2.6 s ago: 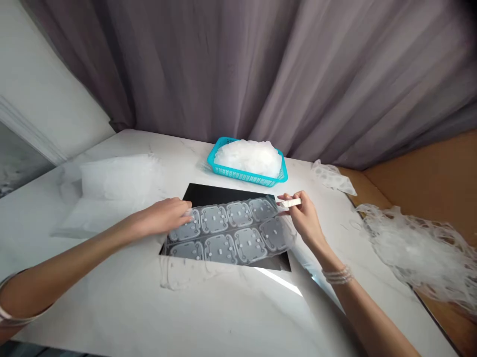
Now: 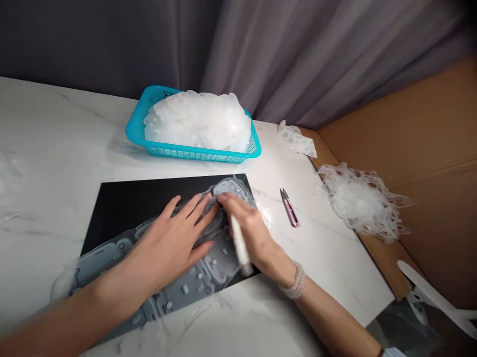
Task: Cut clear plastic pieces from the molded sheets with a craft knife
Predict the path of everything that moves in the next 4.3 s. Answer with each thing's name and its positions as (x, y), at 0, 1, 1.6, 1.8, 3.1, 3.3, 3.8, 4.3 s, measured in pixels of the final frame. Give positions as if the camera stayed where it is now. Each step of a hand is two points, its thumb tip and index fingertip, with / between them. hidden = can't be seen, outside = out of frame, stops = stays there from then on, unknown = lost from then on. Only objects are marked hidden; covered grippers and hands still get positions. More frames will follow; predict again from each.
craft knife with white wrapped handle: (238, 238) (321, 234) (311, 236) (309, 238) (266, 247) (243, 225) (259, 237) (285, 190)
clear molded plastic sheet: (164, 263) (165, 273) (163, 279) (163, 279) (165, 278) (165, 276) (165, 277) (178, 271)
clear square plastic piece: (230, 191) (220, 233) (221, 236) (220, 236) (223, 239) (216, 229) (223, 239) (229, 239)
left hand: (210, 236)/(215, 207) (226, 224)/(235, 224) (226, 222)/(238, 221) (226, 222)/(237, 223) (232, 234)/(237, 241) (226, 233)/(224, 241) (234, 230)/(235, 237) (239, 227)/(240, 230)
right hand: (231, 205)/(217, 195) (285, 210)/(261, 194) (254, 225)/(234, 215) (252, 225)/(232, 216) (248, 236)/(236, 238) (244, 228)/(234, 232) (247, 232)/(240, 236) (266, 196)/(262, 188)

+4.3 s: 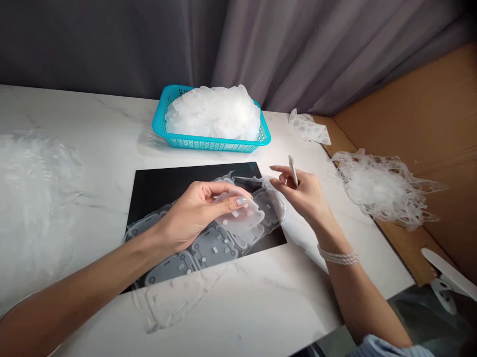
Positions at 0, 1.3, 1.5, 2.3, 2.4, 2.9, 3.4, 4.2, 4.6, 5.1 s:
craft knife with white wrapped handle: (294, 173) (315, 173) (303, 175) (286, 64) (316, 108) (325, 226) (285, 224) (265, 232) (251, 255) (236, 259)
clear molded plastic sheet: (200, 241) (196, 249) (196, 249) (184, 263) (181, 257) (197, 230) (186, 223) (186, 224) (186, 226) (187, 221)
clear square plastic piece: (241, 214) (237, 198) (236, 196) hidden hidden hidden hidden hidden hidden hidden
clear square plastic piece: (270, 210) (270, 210) (270, 210) (270, 210) (270, 210) (270, 210) (270, 210) (270, 210) (270, 210) (243, 189)
left hand: (250, 196)/(251, 201) (230, 182)/(237, 177) (227, 180)/(235, 173) (210, 173)/(215, 185) (213, 178)/(215, 190) (242, 250)/(254, 224) (224, 246)/(234, 219) (224, 244)/(234, 221) (224, 248)/(232, 221) (228, 251)/(231, 216)
right hand: (275, 179)/(272, 172) (265, 184)/(259, 191) (256, 190)/(253, 199) (250, 71)/(240, 99) (287, 94)/(257, 127) (288, 203)/(281, 198) (248, 212)/(243, 210) (238, 214)/(239, 223) (235, 222)/(227, 225) (230, 221)/(219, 209)

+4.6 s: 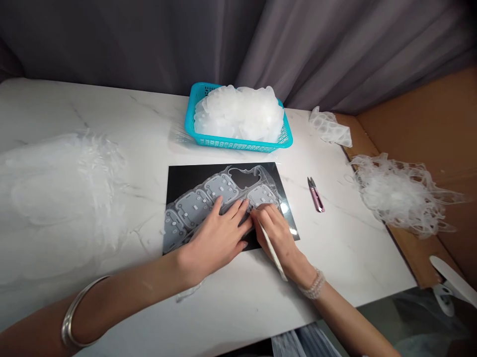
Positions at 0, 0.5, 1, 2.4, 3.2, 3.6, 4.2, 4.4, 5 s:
craft knife with white wrapped handle: (271, 248) (259, 250) (375, 206) (319, 230) (297, 262) (313, 255) (319, 252) (313, 254) (317, 238)
clear molded plastic sheet: (212, 218) (212, 214) (210, 213) (214, 228) stops
clear square plastic piece: (262, 197) (267, 195) (314, 193) (263, 210) (257, 202) (254, 202) (253, 203) (254, 203) (264, 183)
left hand: (246, 240)/(253, 217) (249, 243)/(252, 212) (255, 240)/(259, 210) (276, 204)/(274, 199) (244, 196)/(254, 195) (243, 198)/(257, 192) (243, 199)/(258, 191) (243, 199)/(259, 191) (233, 184)/(250, 192)
right hand: (257, 218)/(250, 220) (253, 217)/(243, 206) (350, 188)/(344, 187) (303, 194)/(319, 208) (275, 232)/(285, 257) (281, 220)/(302, 242) (289, 214)/(312, 237) (284, 218)/(305, 240) (282, 189)/(305, 209)

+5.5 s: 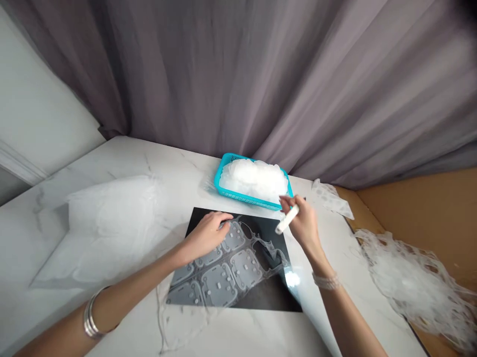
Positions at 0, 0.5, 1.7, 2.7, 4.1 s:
craft knife with white wrapped handle: (288, 218) (284, 256) (261, 248) (246, 273) (337, 272)
clear molded plastic sheet: (220, 273) (222, 273) (222, 274) (224, 272) (231, 277)
clear square plastic piece: (233, 236) (233, 236) (233, 236) (233, 236) (245, 258)
left hand: (230, 224)/(235, 220) (241, 226)/(239, 219) (221, 257)/(236, 247) (219, 260)/(233, 249) (254, 235)/(259, 248)
right hand: (279, 200)/(288, 208) (280, 239)/(289, 245) (237, 240)/(235, 245) (235, 248)/(227, 238) (283, 238)/(271, 233)

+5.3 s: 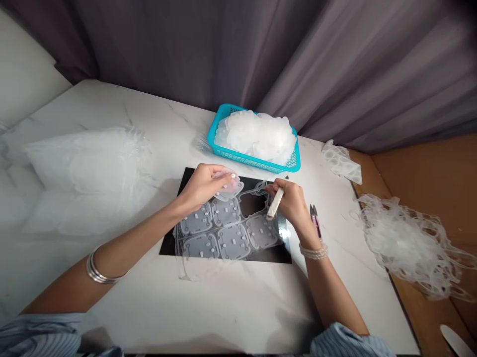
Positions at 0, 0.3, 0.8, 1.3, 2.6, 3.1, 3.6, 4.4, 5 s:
craft knife with white wrapped handle: (277, 200) (301, 215) (323, 220) (327, 217) (289, 224) hidden hidden (277, 135) (295, 226)
clear square plastic piece: (229, 187) (237, 191) (243, 195) (243, 195) (251, 166) (250, 182) (247, 181) hidden hidden
left hand: (238, 174)/(238, 179) (242, 177)/(250, 178) (244, 179)/(259, 178) (242, 174)/(259, 176) (229, 153)/(246, 164) (243, 183)/(266, 177) (241, 182)/(266, 172) (224, 155)/(226, 141) (246, 231)/(252, 206)
right hand: (270, 188)/(281, 195) (262, 188)/(284, 198) (264, 192)/(293, 202) (265, 191)/(294, 202) (270, 181)/(281, 202) unknown

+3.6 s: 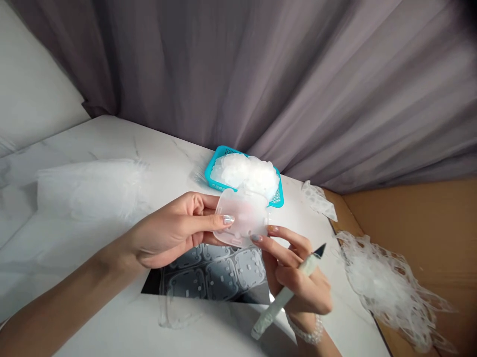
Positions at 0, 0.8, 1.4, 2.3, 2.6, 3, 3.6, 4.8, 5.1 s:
craft knife with white wrapped handle: hidden (265, 178) (282, 261) (271, 279) (262, 278) (249, 293) (253, 289) (271, 301) (289, 287)
clear molded plastic sheet: (211, 270) (211, 270) (212, 258) (204, 247) (206, 247) (205, 248) (202, 250) (207, 254) (215, 266)
clear square plastic piece: (250, 268) (250, 268) (250, 268) (250, 268) (250, 268) (250, 268) (250, 268) (232, 269) (219, 246)
left hand: (237, 219)/(256, 212) (222, 192)/(223, 179) (235, 266)/(242, 240) (228, 278)/(235, 260) (228, 279)/(233, 261) (227, 279)/(231, 263) (226, 279)/(234, 258) (241, 274)/(236, 288) (232, 235)/(234, 238)

